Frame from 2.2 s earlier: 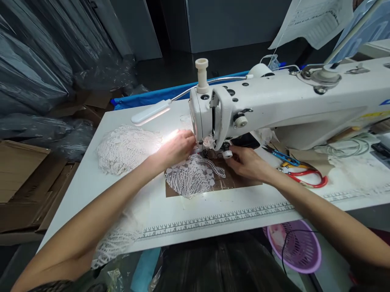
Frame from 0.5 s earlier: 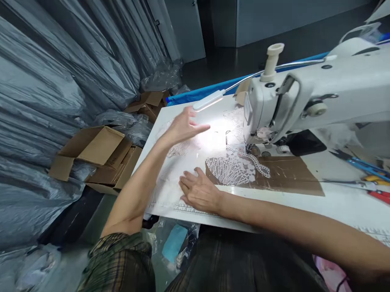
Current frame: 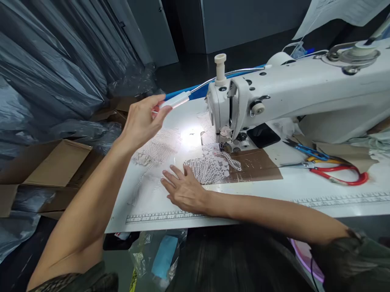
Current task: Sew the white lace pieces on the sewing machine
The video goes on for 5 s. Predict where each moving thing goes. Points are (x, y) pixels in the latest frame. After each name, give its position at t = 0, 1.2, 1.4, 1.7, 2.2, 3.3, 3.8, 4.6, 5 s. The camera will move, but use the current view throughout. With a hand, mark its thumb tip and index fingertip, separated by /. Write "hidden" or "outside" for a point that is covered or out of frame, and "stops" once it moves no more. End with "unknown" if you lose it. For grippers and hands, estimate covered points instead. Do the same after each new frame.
white lace piece: (209, 168) (215, 165) (216, 166) (212, 160) (215, 160) stops
left hand: (172, 110)/(168, 98) (216, 168)/(223, 160) (217, 170)/(222, 161) (220, 170)/(224, 166) (219, 168)/(221, 168) (220, 169)/(224, 167) (217, 168)/(223, 162) stops
right hand: (169, 195)/(164, 182) (226, 160)/(229, 162) (226, 170)/(224, 166) (225, 171)/(221, 169) (230, 161)/(223, 157) (234, 172)/(222, 168) stops

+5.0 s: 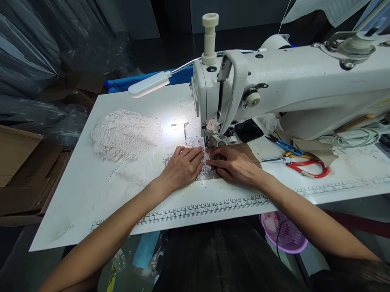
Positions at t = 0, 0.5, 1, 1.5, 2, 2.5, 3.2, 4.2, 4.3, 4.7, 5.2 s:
white lace piece: (200, 155) (199, 153) (197, 146) (196, 141) (196, 137) (196, 134) (194, 132) (196, 133) (196, 133) stops
left hand: (204, 164)/(207, 156) (201, 159)/(206, 152) (202, 159)/(207, 150) (203, 159)/(206, 151) (202, 159)/(206, 151) (203, 154)/(205, 147) (200, 146)/(198, 139) (205, 150)/(207, 152) (206, 151)/(206, 153) (204, 155)/(206, 155) (203, 157)/(206, 153)
right hand: (217, 168)/(207, 165) (215, 165)/(205, 160) (215, 165)/(205, 159) (214, 165)/(205, 159) (215, 163)/(205, 159) (214, 162)/(205, 155) (227, 148)/(223, 141) (225, 151)/(218, 152) (222, 151)/(215, 152) (219, 157)/(208, 151) (219, 155)/(208, 148)

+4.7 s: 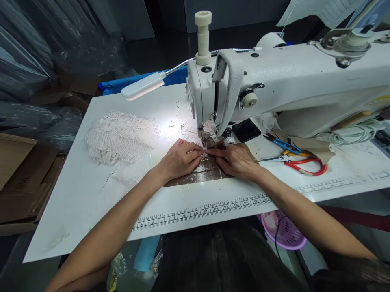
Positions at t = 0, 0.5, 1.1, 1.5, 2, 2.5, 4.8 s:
white lace piece: (194, 136) (194, 138) (193, 137) (192, 136) (192, 133) (191, 130) (186, 124)
white lace piece: (124, 178) (124, 178) (124, 178) (124, 178) (124, 178) (124, 178) (188, 185)
left hand: (202, 157)/(204, 156) (201, 159)/(204, 154) (201, 159)/(204, 157) (201, 159)/(204, 158) (202, 160)/(204, 158) (202, 159)/(203, 152) (192, 205)/(189, 204)

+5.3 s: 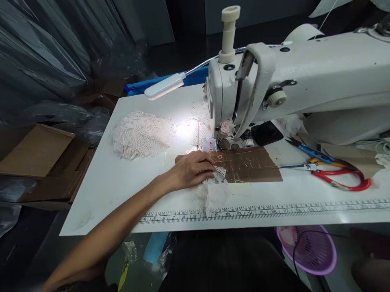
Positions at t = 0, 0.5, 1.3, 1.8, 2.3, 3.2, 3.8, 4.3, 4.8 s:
white lace piece: (212, 188) (217, 184) (197, 174) (198, 155) (201, 153) (201, 156) (202, 157) stops
left hand: (215, 176)/(217, 172) (213, 175)/(215, 172) (210, 158)/(206, 161) (208, 129)/(203, 131) unknown

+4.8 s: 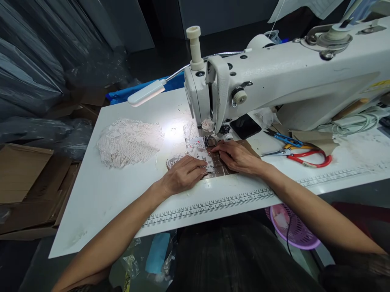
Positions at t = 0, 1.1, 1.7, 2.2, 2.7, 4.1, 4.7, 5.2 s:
left hand: (205, 173)/(205, 173) (207, 170)/(208, 155) (203, 170)/(204, 170) (204, 170)/(206, 170) (205, 172)/(207, 172) (200, 170)/(202, 173) (203, 170)/(205, 171) (204, 171)/(205, 171)
right hand: (221, 154)/(211, 154) (218, 163)/(206, 162) (223, 158)/(211, 159) (221, 165)/(208, 165) (219, 161)/(207, 157) (215, 161)/(204, 153) (220, 161)/(206, 158) (220, 169)/(205, 167)

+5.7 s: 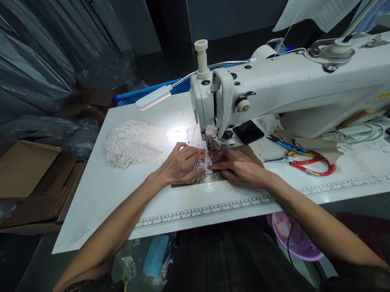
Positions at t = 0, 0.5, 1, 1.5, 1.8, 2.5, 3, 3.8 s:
white lace piece: (197, 165) (199, 166) (197, 165) (192, 166) (192, 166) (197, 163) (199, 161) (199, 152)
left hand: (205, 171)/(208, 158) (206, 174)/(208, 157) (200, 157)/(201, 153) (203, 152)/(194, 153) (206, 152)/(204, 150) (202, 169)/(203, 161) (205, 169)/(207, 156) (205, 163)/(209, 154)
right hand: (222, 172)/(208, 170) (222, 171)/(209, 170) (220, 171)/(208, 169) (220, 170)/(208, 169) (220, 171)/(208, 168) (220, 170)/(208, 167) (219, 170)/(208, 168) (221, 164)/(210, 160)

